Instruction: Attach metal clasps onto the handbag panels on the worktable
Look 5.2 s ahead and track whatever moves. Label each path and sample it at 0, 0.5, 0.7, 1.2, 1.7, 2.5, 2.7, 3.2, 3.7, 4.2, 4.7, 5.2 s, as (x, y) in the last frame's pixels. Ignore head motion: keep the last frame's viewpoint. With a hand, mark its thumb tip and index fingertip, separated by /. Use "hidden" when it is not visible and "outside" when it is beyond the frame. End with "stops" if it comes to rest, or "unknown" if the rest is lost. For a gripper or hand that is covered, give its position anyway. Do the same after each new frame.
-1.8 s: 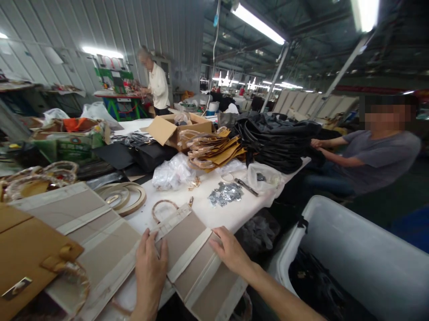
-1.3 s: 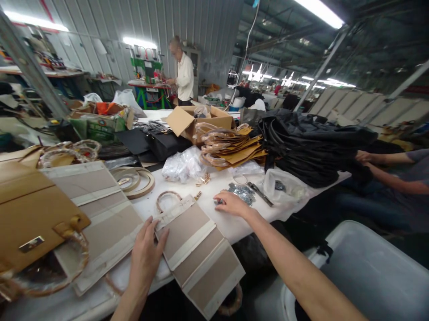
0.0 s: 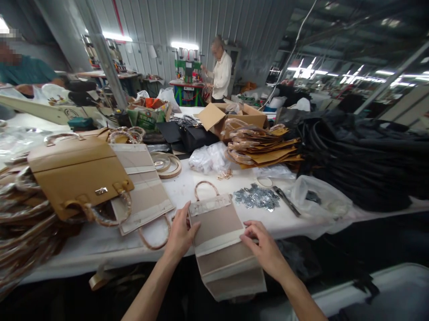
beige handbag panel with loop handles: (223, 244) (218, 244) (217, 241) (217, 241) (218, 239) (217, 238) (216, 238) (217, 238) (218, 238) (219, 240) (218, 240) (222, 239)
small silver metal clasp plate: (246, 227) (194, 207) (198, 205) (197, 209) (197, 209) (194, 212) stops
left hand: (197, 222)/(190, 201) (197, 221)/(195, 208) (199, 215)/(196, 206) (199, 215)/(197, 209) (198, 216)/(198, 212) (200, 217)/(197, 208) stops
right hand: (242, 232)/(246, 237) (197, 205)/(196, 208) (203, 199)/(199, 200) (200, 205)/(200, 206) (200, 206)/(200, 207) (198, 207)/(196, 207) (196, 208)/(195, 209) (196, 208)/(194, 210) (197, 209)/(195, 209) (197, 213)/(192, 210) (199, 208)/(197, 210) (199, 208)/(194, 210)

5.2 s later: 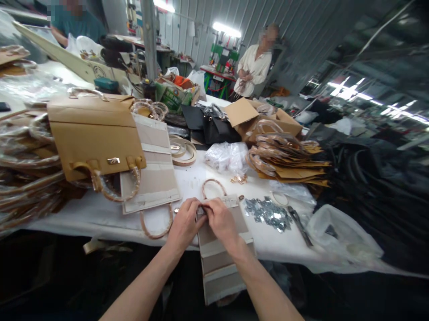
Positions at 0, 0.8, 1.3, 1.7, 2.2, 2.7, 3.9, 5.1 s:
small silver metal clasp plate: hidden hidden hidden hidden (259, 206) (233, 209) (228, 208) (228, 209)
long dark metal hand tool: (300, 226) (300, 226) (300, 226) (300, 226) (300, 226) (300, 226) (300, 226) (309, 218)
left hand: (202, 215)/(203, 206) (220, 215)/(227, 204) (231, 212)/(229, 208) (231, 211)/(228, 209) (230, 208)/(227, 209) (231, 220)/(229, 209) (230, 221)/(229, 210) (226, 224)/(226, 216)
right hand: (206, 206)/(200, 206) (235, 228)/(237, 213) (254, 219)/(251, 209) (259, 206)/(254, 206) (264, 207)/(260, 206) (236, 207)/(233, 207) (228, 208)/(229, 205) (306, 215)/(305, 217)

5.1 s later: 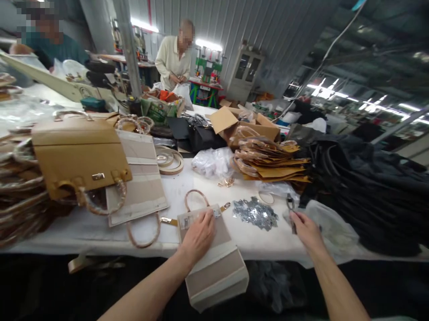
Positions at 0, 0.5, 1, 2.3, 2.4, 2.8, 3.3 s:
long dark metal hand tool: (292, 214) (244, 199) (234, 212) (226, 201) (225, 200) (223, 198) (228, 200)
right hand: (290, 211)/(289, 214) (245, 189)/(243, 199) (248, 199)/(244, 214) (230, 183)/(233, 199) (225, 183)/(229, 198) (221, 185)/(226, 199) (221, 188)/(226, 203)

